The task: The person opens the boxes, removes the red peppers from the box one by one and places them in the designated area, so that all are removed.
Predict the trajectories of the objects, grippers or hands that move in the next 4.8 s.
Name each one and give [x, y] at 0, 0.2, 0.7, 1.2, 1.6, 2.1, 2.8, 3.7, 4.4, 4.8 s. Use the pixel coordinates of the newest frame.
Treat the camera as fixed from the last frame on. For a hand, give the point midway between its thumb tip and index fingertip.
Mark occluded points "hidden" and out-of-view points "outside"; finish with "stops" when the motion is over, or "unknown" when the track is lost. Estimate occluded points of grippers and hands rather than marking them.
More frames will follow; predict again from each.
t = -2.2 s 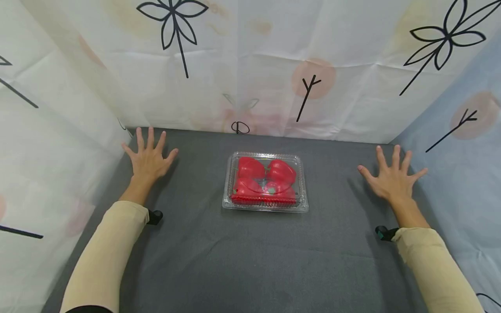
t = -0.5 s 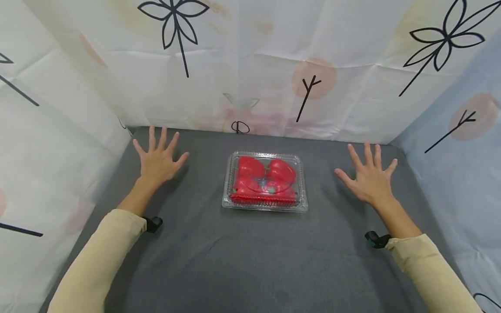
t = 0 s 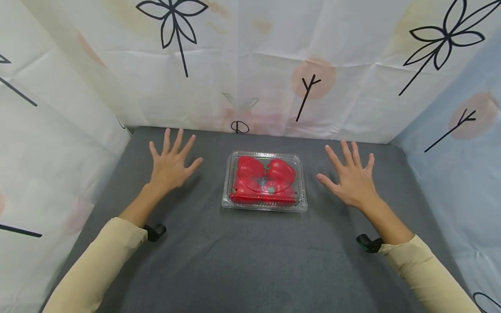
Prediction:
left hand: [195, 147] [201, 152] [214, 168] [222, 184] [223, 188] [223, 189] [221, 190] [223, 193] stops
right hand: [322, 161] [313, 167] [292, 183] [274, 199] [262, 207] [252, 212] [243, 213] [238, 210] [235, 207] [235, 208]

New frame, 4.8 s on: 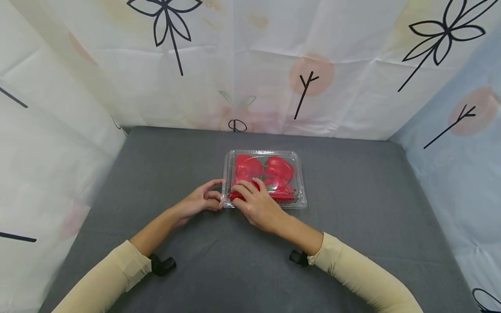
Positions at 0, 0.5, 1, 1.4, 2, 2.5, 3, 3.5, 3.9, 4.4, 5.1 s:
right hand: [233, 208] [233, 208] [233, 208] [234, 206] [233, 203] [247, 197] [264, 191] [280, 187] [287, 187] [292, 188] [298, 186]

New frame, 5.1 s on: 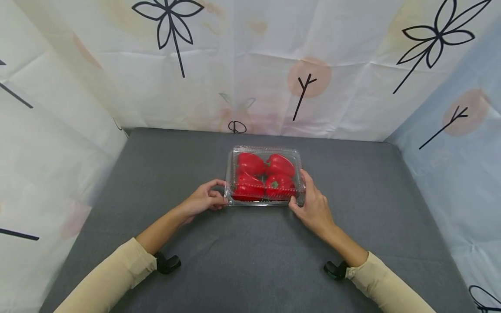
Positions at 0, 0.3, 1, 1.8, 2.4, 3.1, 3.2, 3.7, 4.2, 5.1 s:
clear plastic clamshell box: [265, 177] [262, 178] [261, 180] [264, 186] [265, 186] [265, 185] [264, 185] [266, 186] stops
left hand: [226, 194] [223, 193] [222, 196] [222, 202] [224, 211] stops
right hand: [297, 185] [299, 187] [296, 188] [306, 169] [310, 150] [303, 149] [302, 150] [300, 153] [299, 158] [299, 169]

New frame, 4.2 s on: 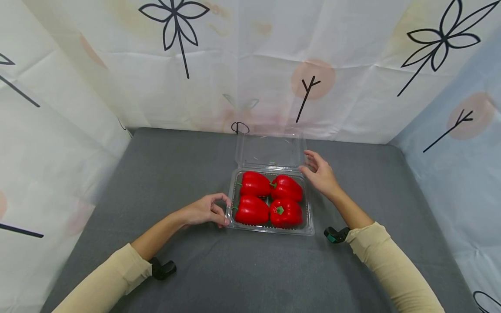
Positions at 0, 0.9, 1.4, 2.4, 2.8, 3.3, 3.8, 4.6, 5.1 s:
red bell pepper: [286, 213] [286, 213] [286, 213] [285, 212] [286, 212] [289, 208] [296, 203] [320, 171] [340, 165]
right hand: [302, 160] [303, 171] [295, 198] [288, 210] [288, 208] [292, 202] [298, 196] [328, 165] [347, 158]

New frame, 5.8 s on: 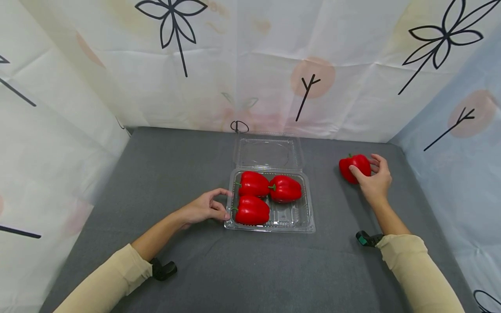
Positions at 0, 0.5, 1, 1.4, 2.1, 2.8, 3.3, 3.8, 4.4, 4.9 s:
red bell pepper: [286, 189] [286, 189] [286, 189] [286, 189] [286, 189] [286, 189] [285, 190] [285, 190] [290, 185] [309, 176]
right hand: [363, 160] [361, 164] [362, 163] [353, 157] [298, 181] [287, 190] [285, 189] [285, 191] [291, 186] [312, 177]

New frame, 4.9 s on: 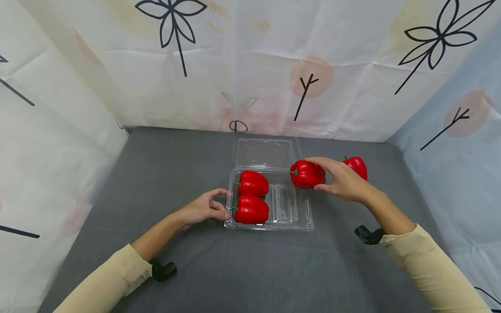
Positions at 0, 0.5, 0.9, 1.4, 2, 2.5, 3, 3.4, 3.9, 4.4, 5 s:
red bell pepper: [308, 174] [320, 171] [323, 175] stops
right hand: [310, 176] [323, 174] [327, 177] [328, 179] [329, 178] [318, 176] [296, 181] [275, 197] [256, 208] [252, 210] [251, 209]

